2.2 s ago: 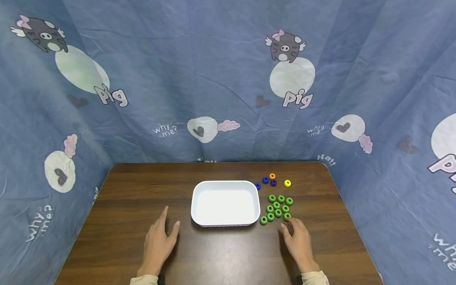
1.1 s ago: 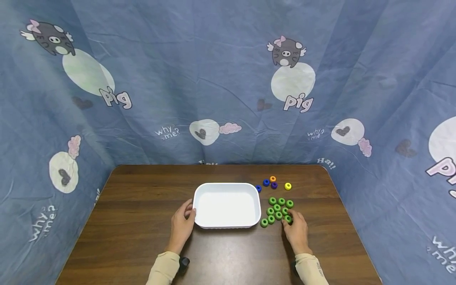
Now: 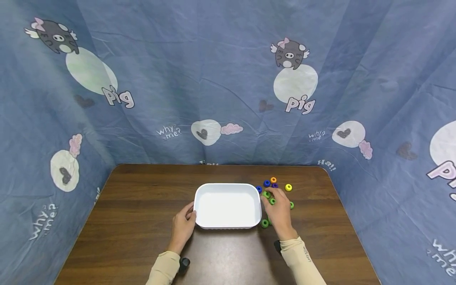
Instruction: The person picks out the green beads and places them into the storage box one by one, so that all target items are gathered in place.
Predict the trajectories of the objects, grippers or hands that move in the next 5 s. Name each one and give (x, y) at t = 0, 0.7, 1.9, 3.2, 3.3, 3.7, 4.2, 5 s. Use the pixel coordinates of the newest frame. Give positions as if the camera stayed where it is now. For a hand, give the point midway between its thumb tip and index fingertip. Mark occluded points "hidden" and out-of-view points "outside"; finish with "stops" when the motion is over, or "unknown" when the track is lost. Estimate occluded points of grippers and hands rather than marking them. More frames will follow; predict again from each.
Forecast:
green bead: (266, 194) (237, 198) (235, 205) stops
right hand: (257, 193) (228, 198) (227, 206) (258, 189) (262, 191) (272, 202) (271, 210) (272, 215)

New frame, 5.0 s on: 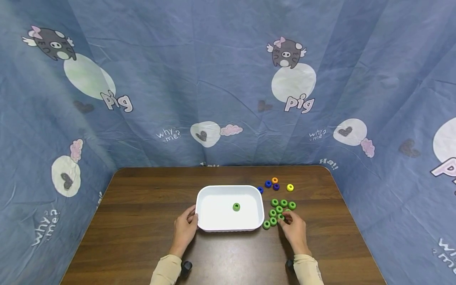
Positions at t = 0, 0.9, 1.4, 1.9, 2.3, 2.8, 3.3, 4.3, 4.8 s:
green bead: (281, 217) (281, 217) (282, 217) (283, 215) (282, 206) (266, 203) (248, 203) (241, 211) (240, 211)
right hand: (274, 216) (273, 216) (274, 216) (276, 213) (274, 205) (258, 201) (241, 203) (233, 211) (234, 213)

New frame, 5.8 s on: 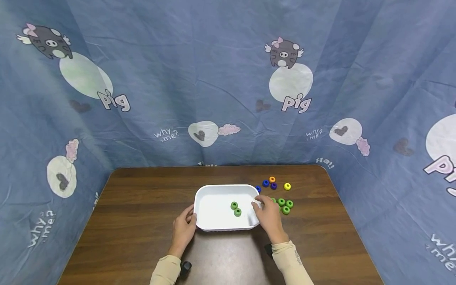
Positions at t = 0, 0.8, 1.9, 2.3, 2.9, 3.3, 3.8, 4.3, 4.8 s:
green bead: (271, 220) (271, 220) (271, 219) (270, 220) (270, 220) (270, 220) (271, 217) (273, 213) (269, 207)
right hand: (247, 201) (266, 212) (263, 218) (262, 218) (263, 219) (263, 218) (263, 216) (265, 211) (262, 206)

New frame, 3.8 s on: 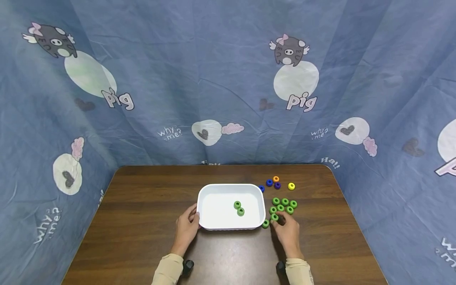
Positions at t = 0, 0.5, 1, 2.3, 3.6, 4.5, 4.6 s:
green bead: (274, 217) (276, 213) (273, 207) (238, 206) (229, 212) stops
right hand: (266, 215) (269, 211) (266, 206) (231, 206) (221, 212) stops

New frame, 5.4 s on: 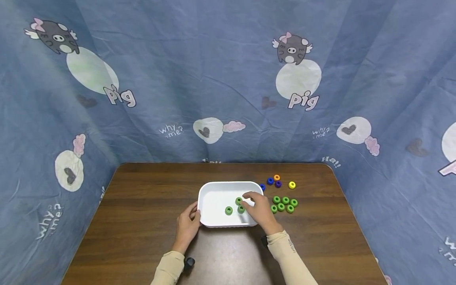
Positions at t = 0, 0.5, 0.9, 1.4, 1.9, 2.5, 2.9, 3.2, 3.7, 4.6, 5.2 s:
green bead: (266, 222) (266, 222) (266, 222) (266, 222) (266, 222) (266, 222) (266, 222) (266, 223) (266, 222) (270, 217) (270, 208)
right hand: (235, 199) (262, 204) (262, 212) (262, 215) (260, 216) (257, 220) (257, 220) (257, 221) (258, 221) (262, 215) (262, 207)

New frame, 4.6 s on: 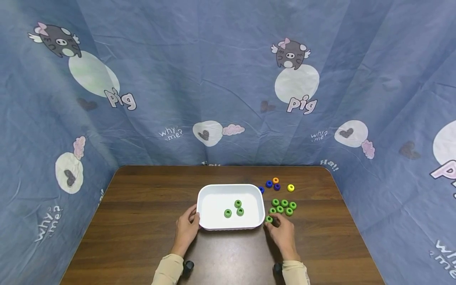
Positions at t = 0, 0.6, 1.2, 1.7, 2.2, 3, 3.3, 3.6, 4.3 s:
green bead: (269, 219) (269, 210) (268, 203) (256, 200) (248, 202) (244, 205) stops
right hand: (261, 217) (261, 209) (259, 202) (248, 200) (240, 202) (236, 205) stops

